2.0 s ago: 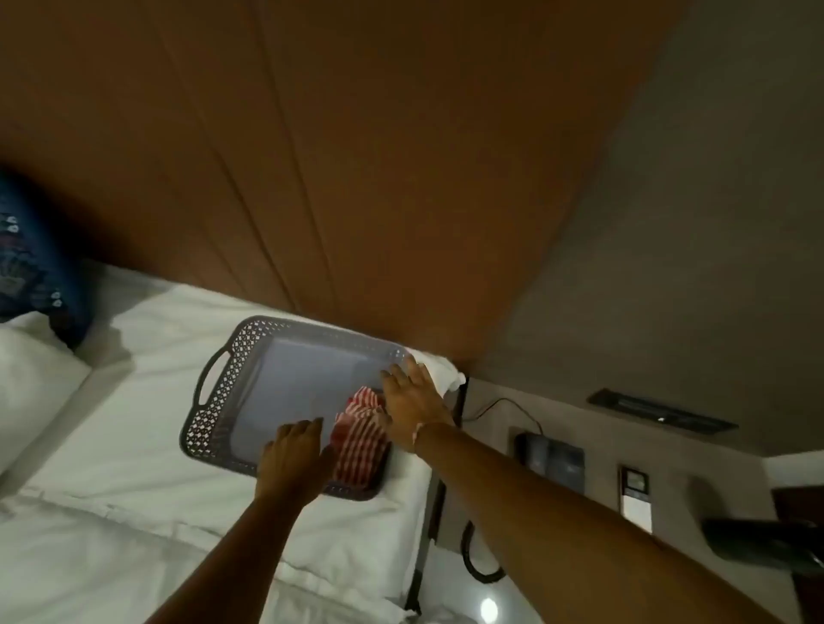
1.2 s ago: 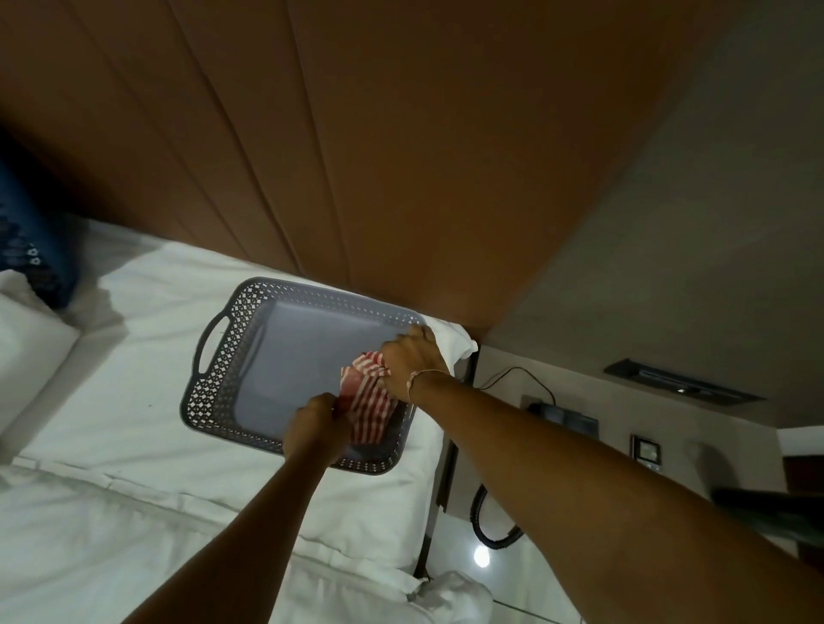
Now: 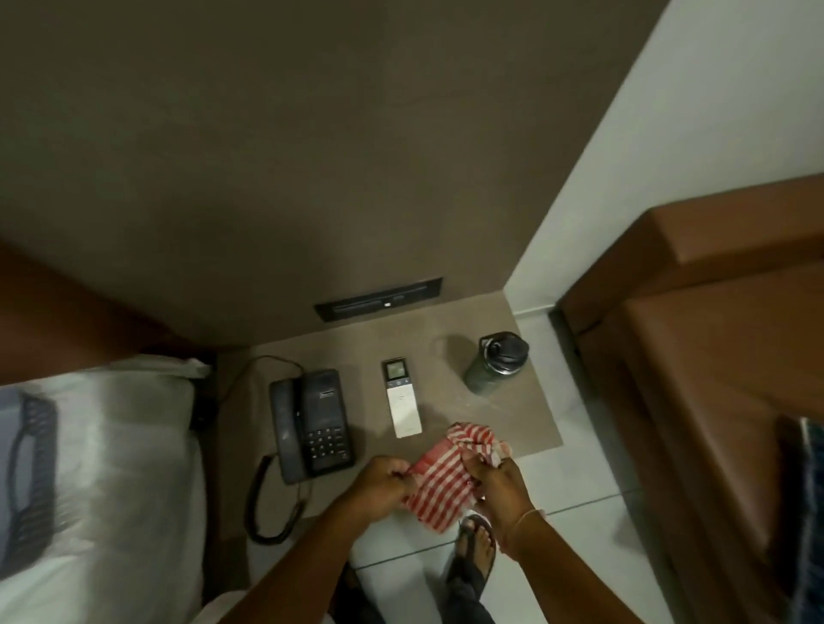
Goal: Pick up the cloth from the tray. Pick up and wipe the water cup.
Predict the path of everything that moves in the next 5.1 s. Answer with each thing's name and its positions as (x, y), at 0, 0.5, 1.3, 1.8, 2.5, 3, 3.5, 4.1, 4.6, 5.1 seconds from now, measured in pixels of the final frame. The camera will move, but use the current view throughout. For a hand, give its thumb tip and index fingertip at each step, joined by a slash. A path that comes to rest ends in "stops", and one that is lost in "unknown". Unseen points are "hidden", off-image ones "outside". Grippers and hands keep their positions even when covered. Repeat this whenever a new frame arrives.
red and white checkered cloth: (449, 473) (509, 462) (602, 465) (732, 305) outside (654, 480) outside outside outside hidden
green water bottle with black lid: (494, 363) (494, 363) (492, 396) (571, 386) (603, 357) (575, 324) (582, 387) (519, 318) (522, 295) (545, 368)
left hand: (416, 481)/(419, 488) (489, 426)/(462, 373) (521, 352)/(501, 330) (682, 175)/(633, 245) outside/(811, 144) outside/(713, 167) outside/(744, 193) outside/(610, 117) unknown
right hand: (465, 449)/(472, 446) (526, 450)/(527, 449) (614, 453)/(621, 448) (728, 340)/(772, 216) unknown

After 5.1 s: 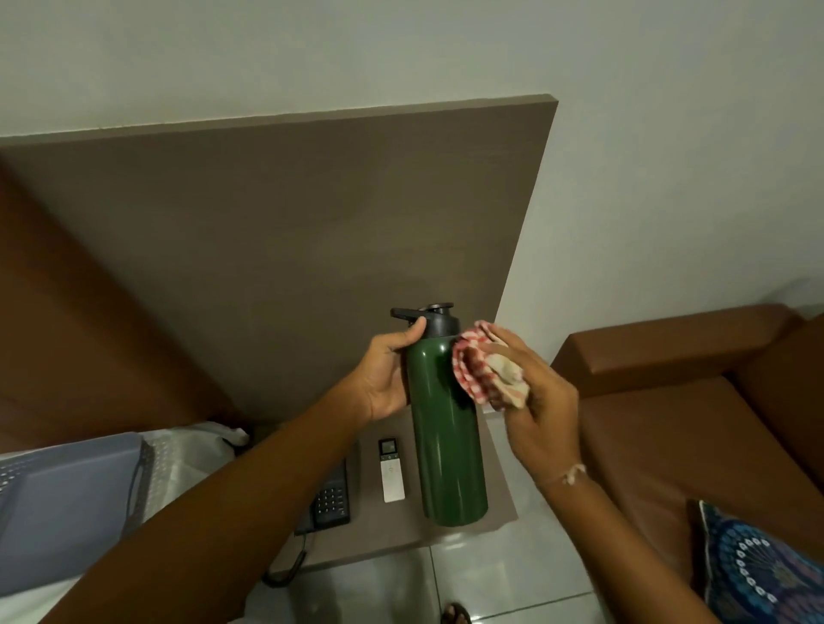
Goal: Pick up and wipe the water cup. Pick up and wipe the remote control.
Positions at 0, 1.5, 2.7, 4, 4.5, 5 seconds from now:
red and white checkered cloth: (485, 369) (505, 494) (490, 512) (351, 418) (362, 343) (349, 477)
green water bottle with black lid: (445, 419) (448, 443) (455, 446) stops
white remote control: (391, 470) (391, 470) (387, 467) (350, 374) (365, 394) (345, 372)
left hand: (438, 328)/(460, 344) (470, 446)/(453, 419) (401, 472)/(388, 469) (342, 387)/(379, 390) (349, 374)/(385, 381) (319, 361)/(355, 363)
right hand: (490, 366)/(487, 332) (516, 487)/(515, 482) (494, 514)/(494, 517) (350, 426)/(337, 371) (356, 362)/(364, 312) (353, 486)/(326, 428)

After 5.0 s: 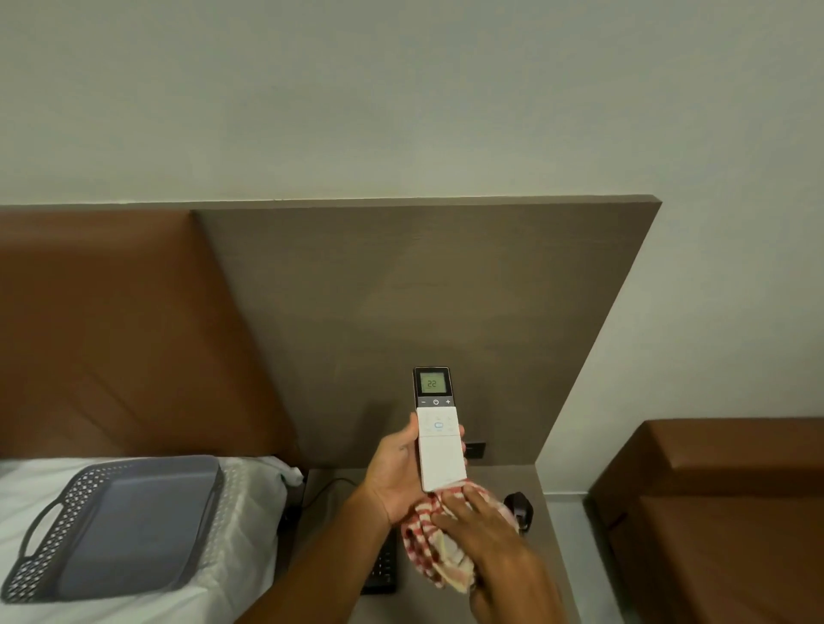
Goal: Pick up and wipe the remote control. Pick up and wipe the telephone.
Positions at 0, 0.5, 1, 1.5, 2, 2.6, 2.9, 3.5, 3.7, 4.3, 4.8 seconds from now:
red and white checkered cloth: (443, 538) (446, 443) (524, 526) (553, 564) (548, 584) (539, 589) (497, 585) (402, 575) (390, 549) (361, 539) (361, 509)
white remote control: (439, 428) (450, 410) (453, 472) (444, 534) (442, 545) stops
left hand: (418, 415)/(448, 421) (449, 437)/(477, 443) (435, 462)/(454, 473) (433, 526)/(442, 534) (432, 537)/(441, 545) (436, 536)/(436, 544) (390, 538)/(395, 529) (337, 549)/(316, 518) stops
right hand: (446, 548)/(423, 482) (452, 462)/(435, 419) (522, 535)/(519, 515) (557, 563)/(563, 550) (553, 580)/(562, 574) (541, 579)/(554, 578) (498, 579)/(507, 573) (401, 579)/(404, 562) (391, 553)/(393, 537) (361, 573)/(345, 540) (372, 529)/(359, 498)

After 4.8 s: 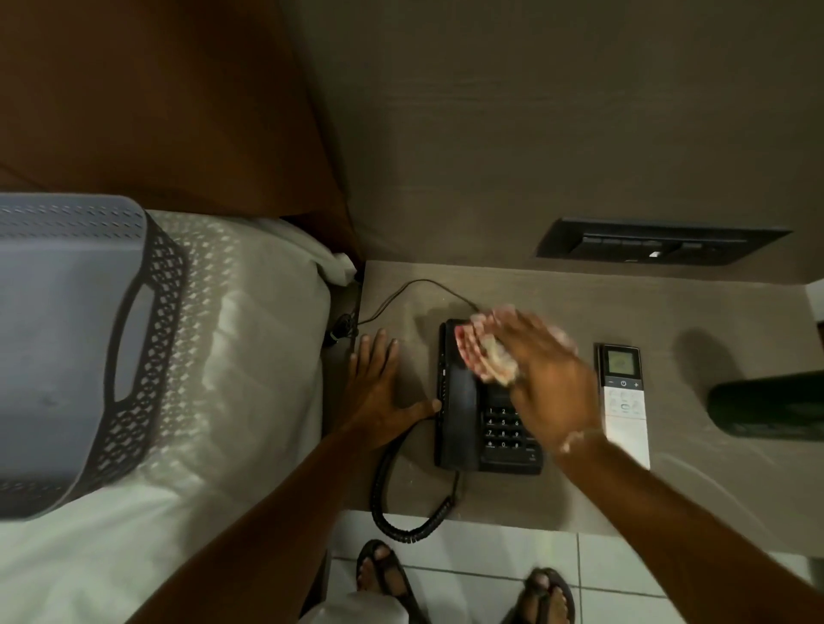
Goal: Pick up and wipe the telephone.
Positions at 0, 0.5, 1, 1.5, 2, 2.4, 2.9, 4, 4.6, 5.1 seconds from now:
red and white checkered cloth: (496, 345) (501, 522) (491, 349) (492, 455) (532, 435) (515, 403) (491, 478) (533, 378) (529, 478) (548, 458)
left hand: (438, 405)/(395, 336) (439, 405)/(394, 336) (439, 407)/(394, 337) (439, 405)/(395, 337) (438, 405)/(394, 338) (437, 404)/(393, 338) (436, 405)/(392, 339) (436, 404)/(392, 339) (436, 404)/(392, 339) (475, 456)/(489, 440)
right hand: (517, 383)/(492, 323) (494, 571)/(460, 536) (480, 379)/(457, 330) (507, 481)/(497, 431) (515, 492)/(499, 415) (531, 435)/(529, 373) (477, 531)/(447, 481) (546, 415)/(532, 356) (510, 562)/(494, 487) (549, 448)/(547, 414)

